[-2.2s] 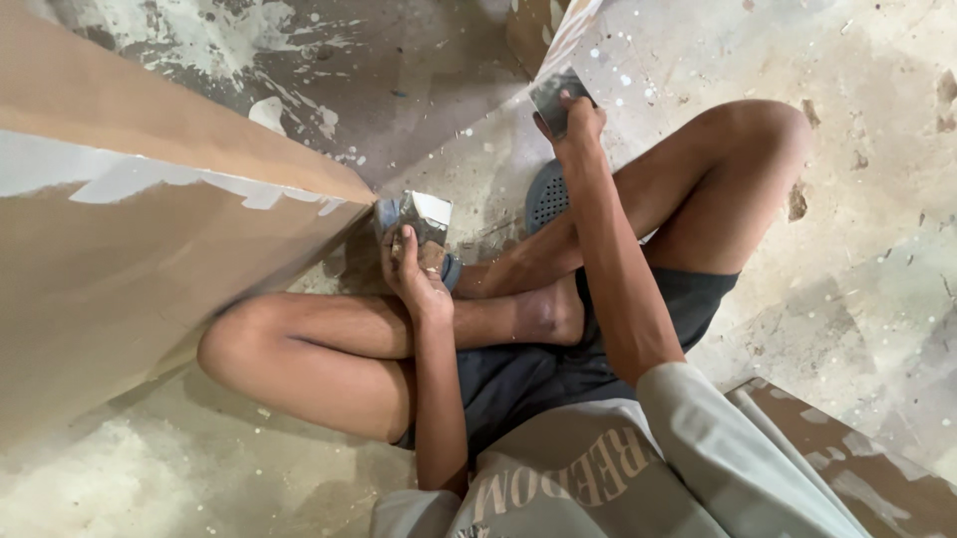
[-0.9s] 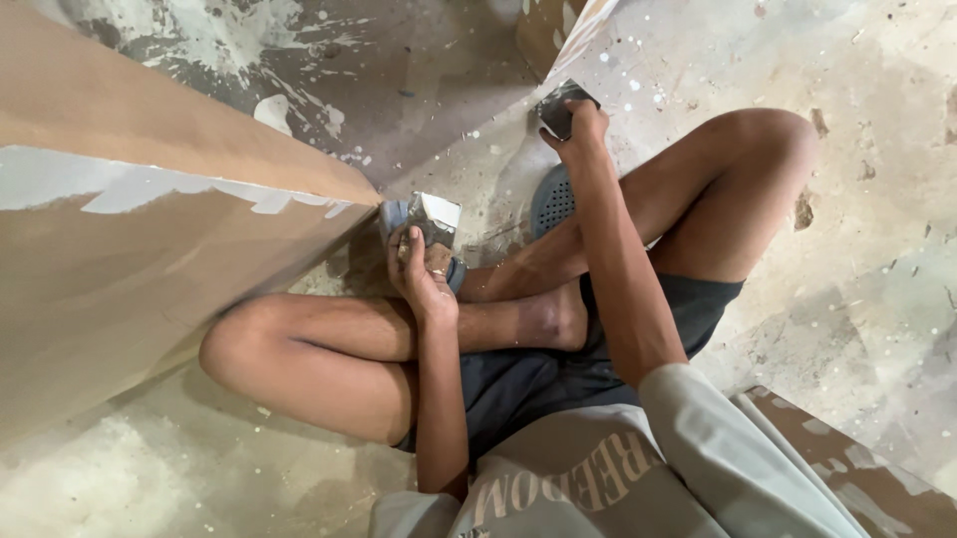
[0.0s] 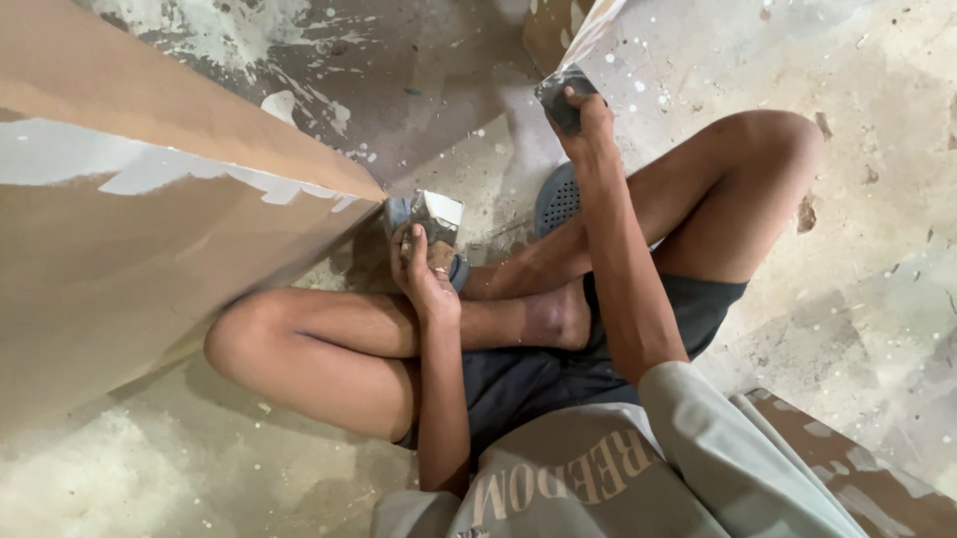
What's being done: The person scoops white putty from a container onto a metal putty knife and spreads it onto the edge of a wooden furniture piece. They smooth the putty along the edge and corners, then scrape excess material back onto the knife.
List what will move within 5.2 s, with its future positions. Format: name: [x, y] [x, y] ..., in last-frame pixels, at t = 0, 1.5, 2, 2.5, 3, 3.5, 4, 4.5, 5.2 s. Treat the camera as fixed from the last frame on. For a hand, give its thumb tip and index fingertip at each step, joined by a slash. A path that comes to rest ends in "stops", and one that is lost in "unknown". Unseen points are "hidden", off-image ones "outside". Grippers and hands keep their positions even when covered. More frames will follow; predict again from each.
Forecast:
dark flat metal scraper blade: [565, 99] [582, 100] [578, 89] [574, 94] [566, 95] [562, 100] [528, 136] [493, 295] [527, 251]
wooden-handled putty knife loaded with white putty: [437, 227] [434, 228] [435, 231] [430, 232] [431, 231] [428, 231] [427, 223] [394, 248] [207, 391]
left hand: [417, 226]/[406, 219] [417, 225]/[406, 216] [418, 229]/[410, 222] [413, 231]/[404, 222] [414, 231]/[406, 221] [412, 231]/[400, 222] [412, 222]/[405, 215] [374, 259]/[360, 247] [214, 399]/[211, 413]
right hand: [562, 71]/[562, 57] [584, 78]/[598, 71] [583, 63]/[581, 52] [582, 71]/[587, 62] [566, 65]/[565, 63] [564, 79]/[568, 68] [529, 130]/[521, 108] [495, 293]/[482, 285] [528, 243]/[521, 240]

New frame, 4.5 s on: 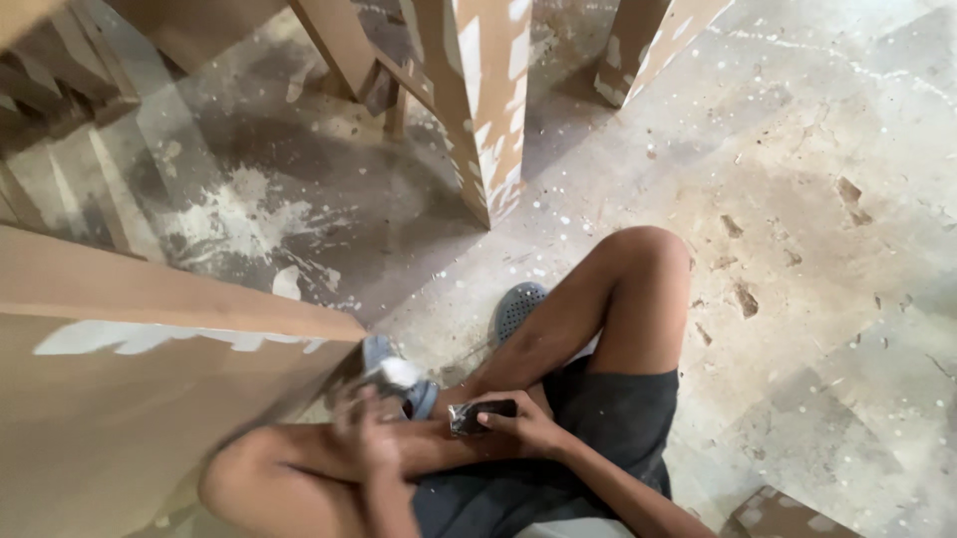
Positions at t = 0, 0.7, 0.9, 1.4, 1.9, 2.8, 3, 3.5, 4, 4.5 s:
dark flat metal scraper blade: [480, 417] [510, 369] [482, 356] [261, 416] [272, 430] [292, 444] [281, 428] [271, 464] [262, 455] [256, 444]
wooden-handled putty knife loaded with white putty: [387, 383] outside [247, 535] [304, 521] [305, 512] [305, 509] [305, 511] [308, 513] [293, 526] [293, 523]
left hand: [368, 395]/[357, 386] outside outside outside/[311, 516] [307, 531]/[312, 511] [305, 530]/[309, 509] [306, 532]/[312, 509] [315, 530]/[319, 512] outside/[307, 517] outside/[307, 513]
right hand: [481, 414]/[469, 408] [508, 362]/[503, 360] [481, 358]/[475, 351] [260, 421]/[255, 395] [282, 435]/[265, 415] [302, 447]/[282, 429] [296, 433]/[277, 416] [285, 469]/[260, 456] [280, 461]/[257, 444] [272, 453]/[255, 434]

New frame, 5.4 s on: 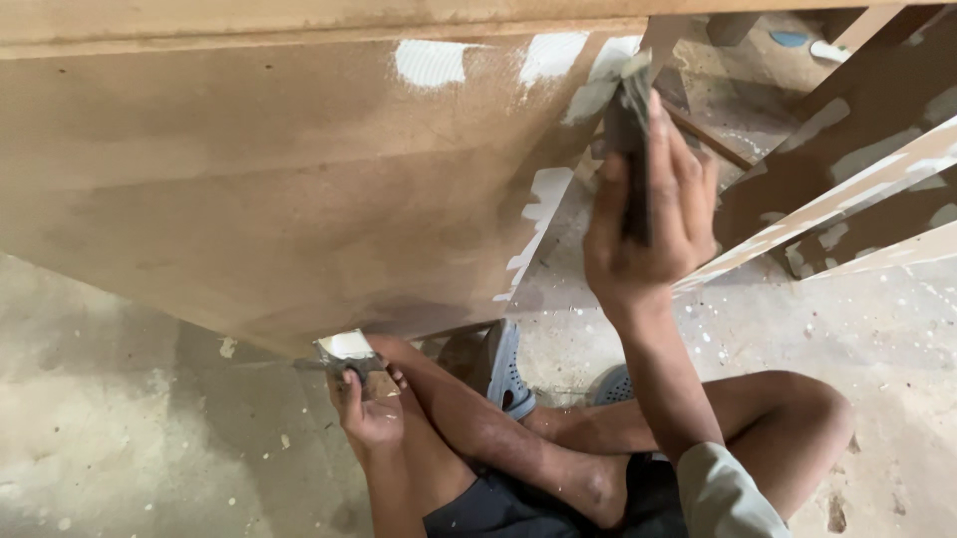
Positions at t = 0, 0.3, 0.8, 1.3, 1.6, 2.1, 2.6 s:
dark flat metal scraper blade: [631, 142] [607, 164] [677, 118] [642, 171] [582, 232] [614, 168] [567, 324]
wooden-handled putty knife loaded with white putty: [354, 360] [352, 358] [348, 364] [352, 362] [351, 355] [269, 470] [270, 514]
left hand: [345, 375]/[354, 349] [344, 371]/[348, 349] [338, 376]/[340, 348] [344, 376]/[358, 355] [343, 373]/[348, 350] [266, 476]/[263, 473] [260, 509]/[247, 518]
right hand: [615, 149]/[655, 105] [608, 175]/[621, 124] [650, 152]/[636, 84] [601, 185]/[588, 155] [582, 253]/[554, 217] [617, 169]/[606, 147] [564, 329]/[550, 312]

